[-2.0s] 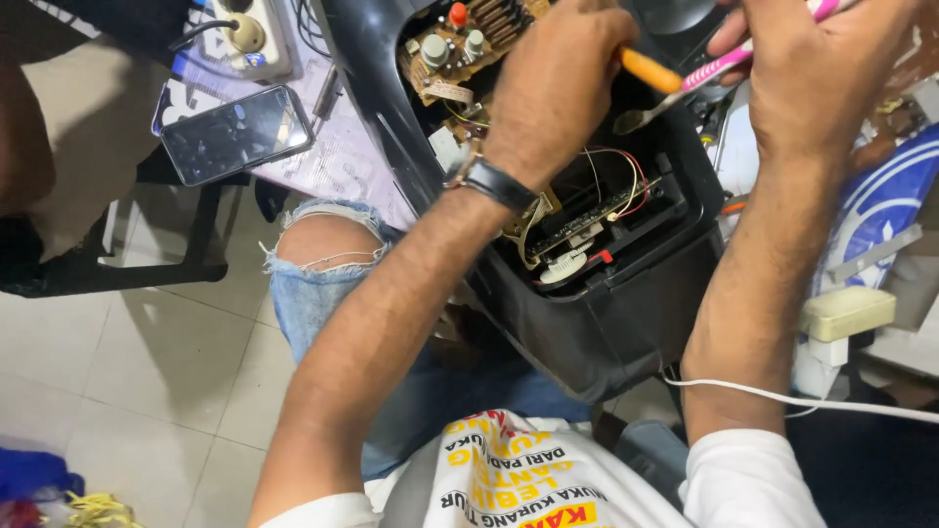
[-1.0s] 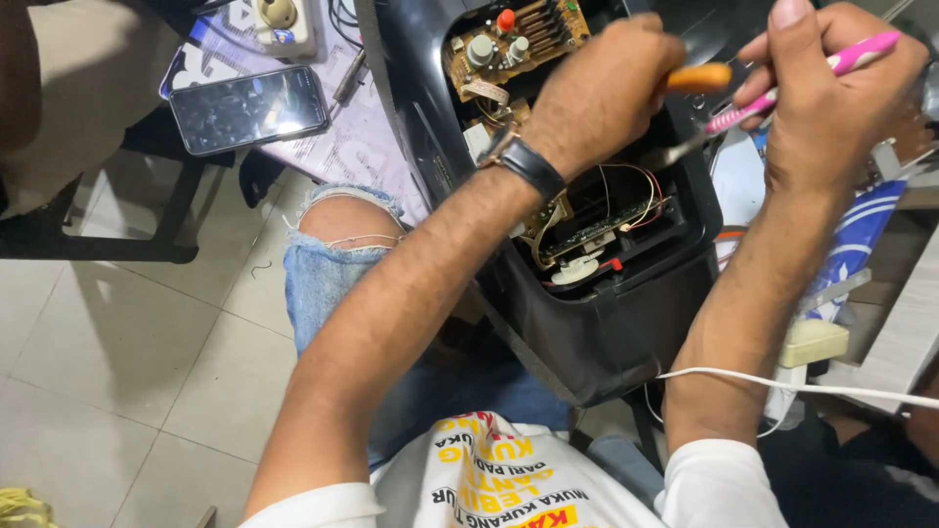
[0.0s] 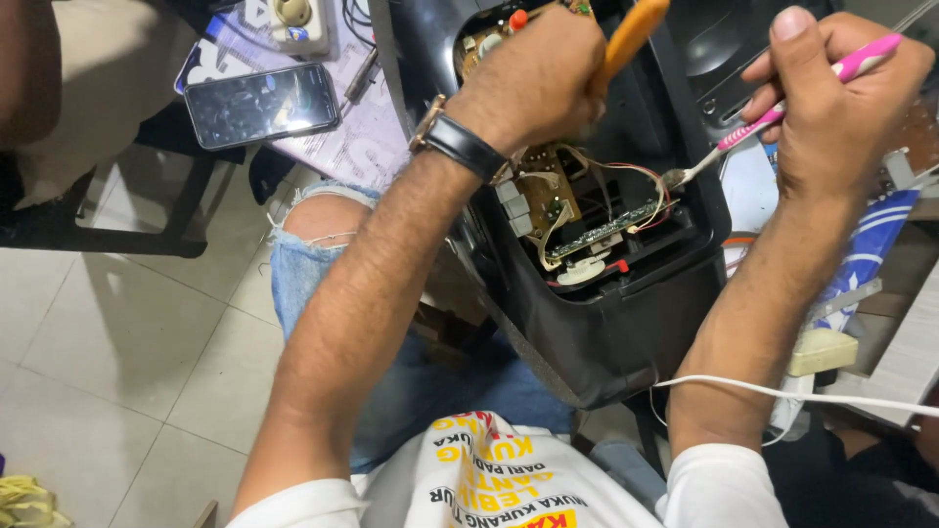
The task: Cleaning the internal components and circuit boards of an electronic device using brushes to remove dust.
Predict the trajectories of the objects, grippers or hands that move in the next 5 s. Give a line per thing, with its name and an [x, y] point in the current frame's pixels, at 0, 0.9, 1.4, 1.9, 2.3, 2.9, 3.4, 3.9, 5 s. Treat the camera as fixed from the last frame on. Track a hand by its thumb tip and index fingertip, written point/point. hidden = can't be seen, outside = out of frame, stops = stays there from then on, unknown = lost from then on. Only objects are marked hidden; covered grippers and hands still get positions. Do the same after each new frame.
pink and white toothbrush: [781, 109] [690, 99] [694, 75] [635, 72] [656, 72] [695, 76] [673, 76] [636, 88] [644, 94]
orange-handled paintbrush: [605, 66] hidden hidden hidden outside outside outside outside outside
right hand: outside/[753, 66] [656, 64]/[652, 76] [659, 50]/[673, 52] [611, 30]/[603, 74] [635, 28]/[624, 69] [669, 17]/[649, 71] [652, 34]/[636, 80] [600, 60]/[616, 102] [600, 68]/[613, 104]

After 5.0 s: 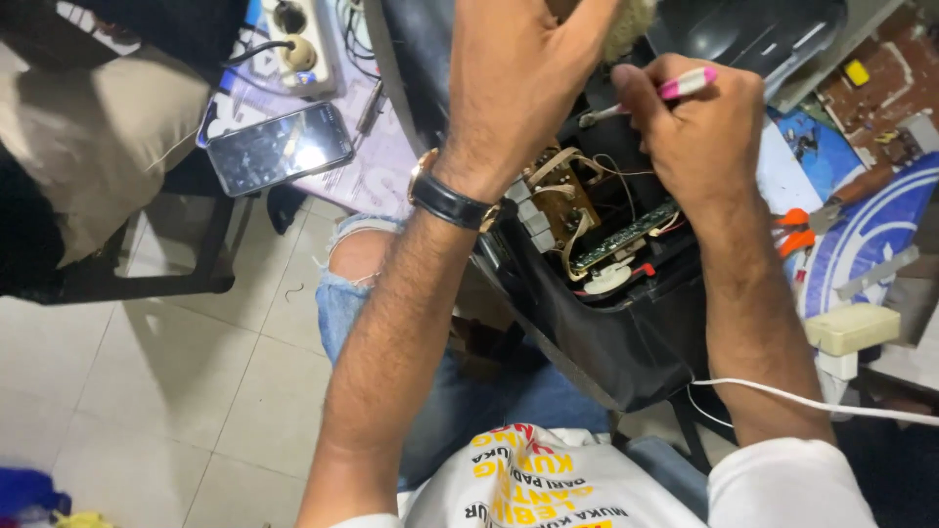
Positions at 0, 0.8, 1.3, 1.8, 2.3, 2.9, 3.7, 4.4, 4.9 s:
pink and white toothbrush: [650, 97] [701, 78] [665, 68] [624, 101] [635, 99] [640, 115] [627, 92] [695, 61] [698, 70]
orange-handled paintbrush: [619, 21] [625, 19] [620, 23] hidden hidden hidden [584, 7] outside outside
right hand: [602, 78]/[619, 109] [658, 26]/[678, 70] [628, 73]/[639, 83] [590, 117]/[594, 117] [623, 105]/[619, 109] [609, 131]/[597, 117] [596, 108]/[601, 102] [661, 72]/[661, 70] [677, 72]/[674, 78]

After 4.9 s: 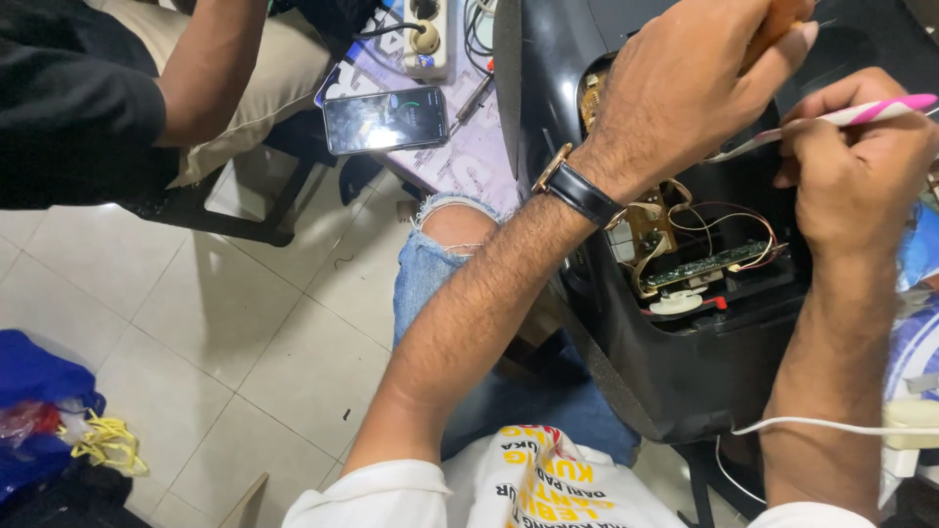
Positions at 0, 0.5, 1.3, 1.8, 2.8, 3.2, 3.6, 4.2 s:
pink and white toothbrush: [822, 125] [810, 109] [796, 130] [758, 121] [770, 108] stops
orange-handled paintbrush: [775, 25] [778, 23] [777, 20] [779, 19] [782, 18] [784, 21] [807, 36] [797, 32]
left hand: [797, 34]/[767, 41] [797, 35]/[760, 41] [803, 35]/[789, 26] [799, 32]/[789, 16] [801, 33]/[790, 8] [806, 40]/[793, 14] [823, 53]/[805, 32] [817, 44]/[814, 3]
right hand: [799, 123]/[795, 128] [779, 84]/[790, 114] [779, 126]/[772, 121] [716, 124]/[723, 149] [723, 124]/[737, 139] [729, 125]/[740, 140] [722, 127]/[733, 136] [735, 106]/[737, 128]

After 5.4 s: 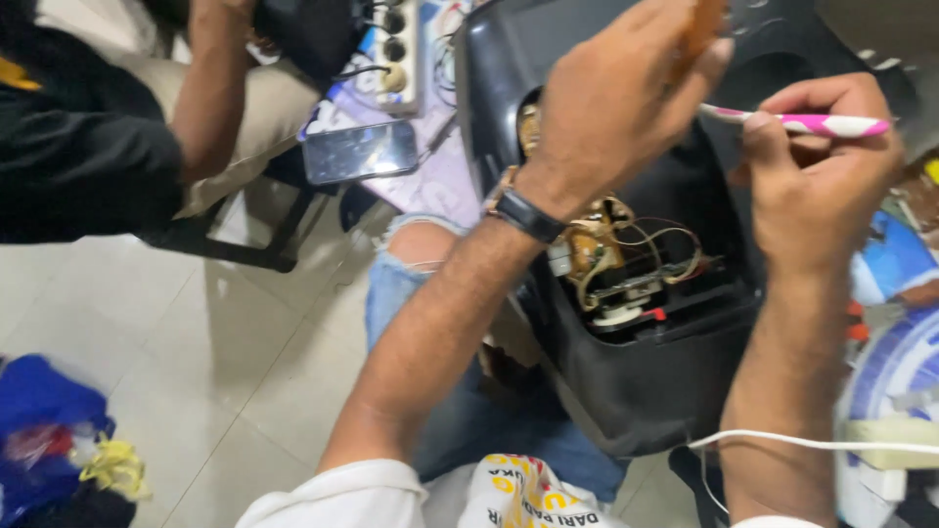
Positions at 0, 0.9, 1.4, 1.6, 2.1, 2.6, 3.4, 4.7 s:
pink and white toothbrush: [785, 122] [702, 152] [672, 164] [682, 157] [679, 156] [757, 141] [706, 143] [764, 141]
orange-handled paintbrush: [698, 32] [679, 53] [663, 34] [665, 42] [669, 45] [662, 40] [663, 50] [672, 56]
left hand: [717, 49]/[701, 20] [693, 53]/[700, 27] [672, 48]/[665, 27] [676, 50]/[668, 35] [678, 57]/[684, 11] [664, 53]/[665, 23] [669, 57]/[673, 25] [679, 56]/[659, 60]
right hand: [759, 105]/[780, 109] [665, 147]/[690, 168] [643, 156]/[661, 181] [644, 147]/[665, 179] [649, 150]/[668, 183] [722, 136]/[725, 133] [691, 142]/[684, 134] [759, 140]/[752, 134]

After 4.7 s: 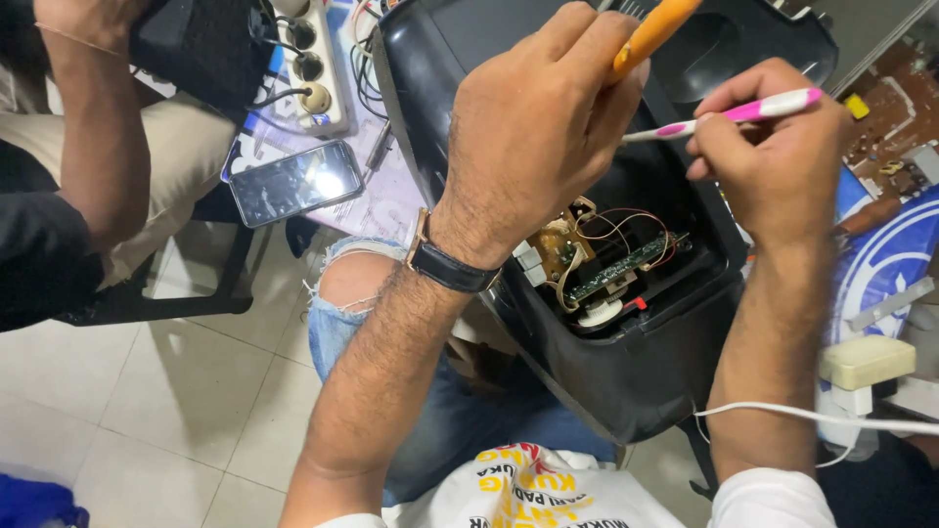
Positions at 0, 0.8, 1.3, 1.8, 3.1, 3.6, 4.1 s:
pink and white toothbrush: [719, 119] [666, 133] [674, 124] [660, 130] [643, 139] [715, 125] [701, 128]
orange-handled paintbrush: [627, 59] [622, 61] [648, 72] [648, 67] [636, 70] [627, 66] [633, 72]
left hand: [633, 58]/[612, 64] [626, 77]/[618, 59] [645, 85]/[634, 75] [644, 81]/[627, 77] [629, 75]/[612, 80] [620, 78]/[607, 74] [621, 80]/[614, 76]
right hand: [714, 118]/[706, 113] [637, 145]/[634, 142] [637, 146]/[637, 144] [616, 141]/[632, 151] [609, 147]/[625, 148] [679, 117]/[692, 123] [674, 97]/[698, 133]

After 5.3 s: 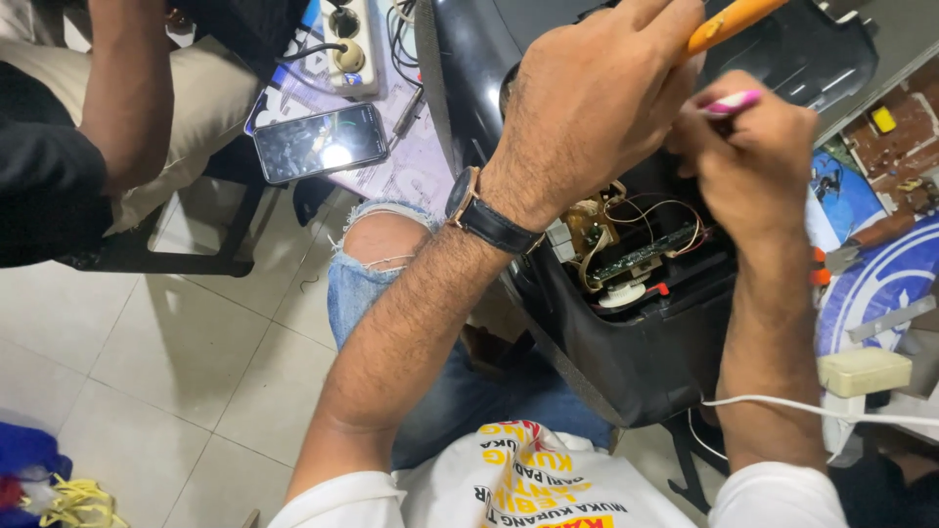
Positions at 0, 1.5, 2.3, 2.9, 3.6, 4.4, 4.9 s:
pink and white toothbrush: [712, 109] [687, 122] [690, 125] [674, 123] [785, 103] [819, 72] [909, 81]
orange-handled paintbrush: [697, 41] [698, 43] [694, 47] [687, 42] [707, 47] [693, 30] [697, 77]
left hand: [683, 48]/[671, 49] [683, 57]/[673, 46] [684, 56]/[673, 40] [683, 52]/[662, 54] [696, 71]/[671, 66] [732, 67]/[687, 72] [718, 119]/[669, 112]
right hand: [668, 106]/[679, 133] [651, 116]/[683, 131] [656, 118]/[671, 127] [643, 115]/[670, 137] [796, 67]/[788, 81] [853, 59]/[831, 63] outside/[880, 89]

